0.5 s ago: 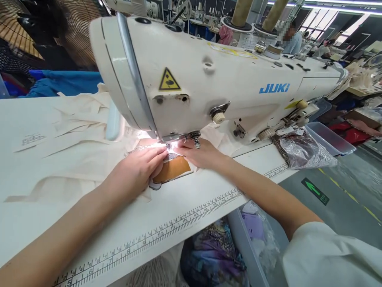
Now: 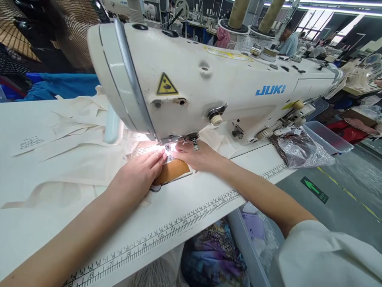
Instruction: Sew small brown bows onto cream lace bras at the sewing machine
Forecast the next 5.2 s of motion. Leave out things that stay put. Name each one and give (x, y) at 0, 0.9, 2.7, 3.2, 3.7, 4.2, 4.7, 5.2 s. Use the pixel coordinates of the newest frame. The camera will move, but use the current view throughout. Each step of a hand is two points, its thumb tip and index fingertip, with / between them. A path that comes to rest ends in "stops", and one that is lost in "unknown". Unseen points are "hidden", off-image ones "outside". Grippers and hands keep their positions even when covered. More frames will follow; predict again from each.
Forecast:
cream lace bra: (149, 148) (179, 149) hidden hidden (173, 150) (148, 148) stops
small brown bow: hidden hidden (253, 164) (250, 164) (232, 164) (166, 157) hidden hidden
right hand: (188, 152)/(178, 157) (198, 163)/(192, 154) (258, 163)/(255, 162) (256, 163)/(253, 163) (239, 167)/(237, 169) (174, 154)/(173, 157) (176, 147)/(175, 152) (174, 145)/(176, 154)

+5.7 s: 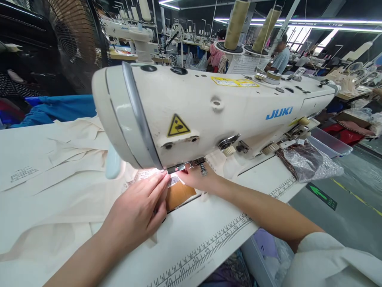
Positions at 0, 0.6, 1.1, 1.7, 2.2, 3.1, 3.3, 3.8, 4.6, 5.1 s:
cream lace bra: (149, 173) (149, 173) (148, 174) (149, 174) (149, 174) (150, 174) (150, 173) (149, 173) (150, 177) (136, 177)
left hand: (164, 200)/(172, 178) (164, 200)/(172, 179) (165, 200)/(172, 178) (164, 199)/(171, 178) (165, 198)/(171, 178) (165, 198)/(171, 178) (165, 198)/(171, 178) (164, 198)/(172, 178) (166, 196)/(173, 177) (163, 190)/(167, 173)

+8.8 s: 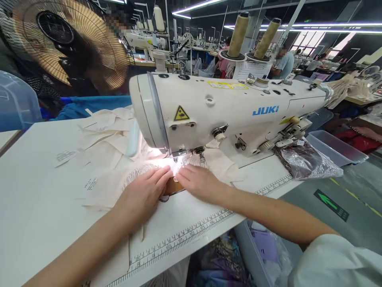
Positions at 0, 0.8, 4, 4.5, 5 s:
cream lace bra: (172, 169) (161, 159) (158, 159) stops
left hand: (160, 185)/(173, 174) (163, 175)/(174, 165) (166, 183)/(176, 169) (165, 182)/(177, 167) (166, 185)/(176, 166)
right hand: (181, 180)/(180, 181) (191, 162)/(182, 165) (182, 165)/(180, 167) unknown

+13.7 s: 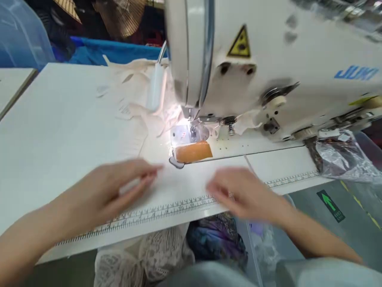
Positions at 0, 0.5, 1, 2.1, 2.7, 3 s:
cream lace bra: (146, 257) (145, 263) (180, 190) (182, 129) stops
right hand: (207, 192)/(208, 195) (152, 257)/(156, 247) (208, 157)/(217, 153) (211, 137)/(199, 140) stops

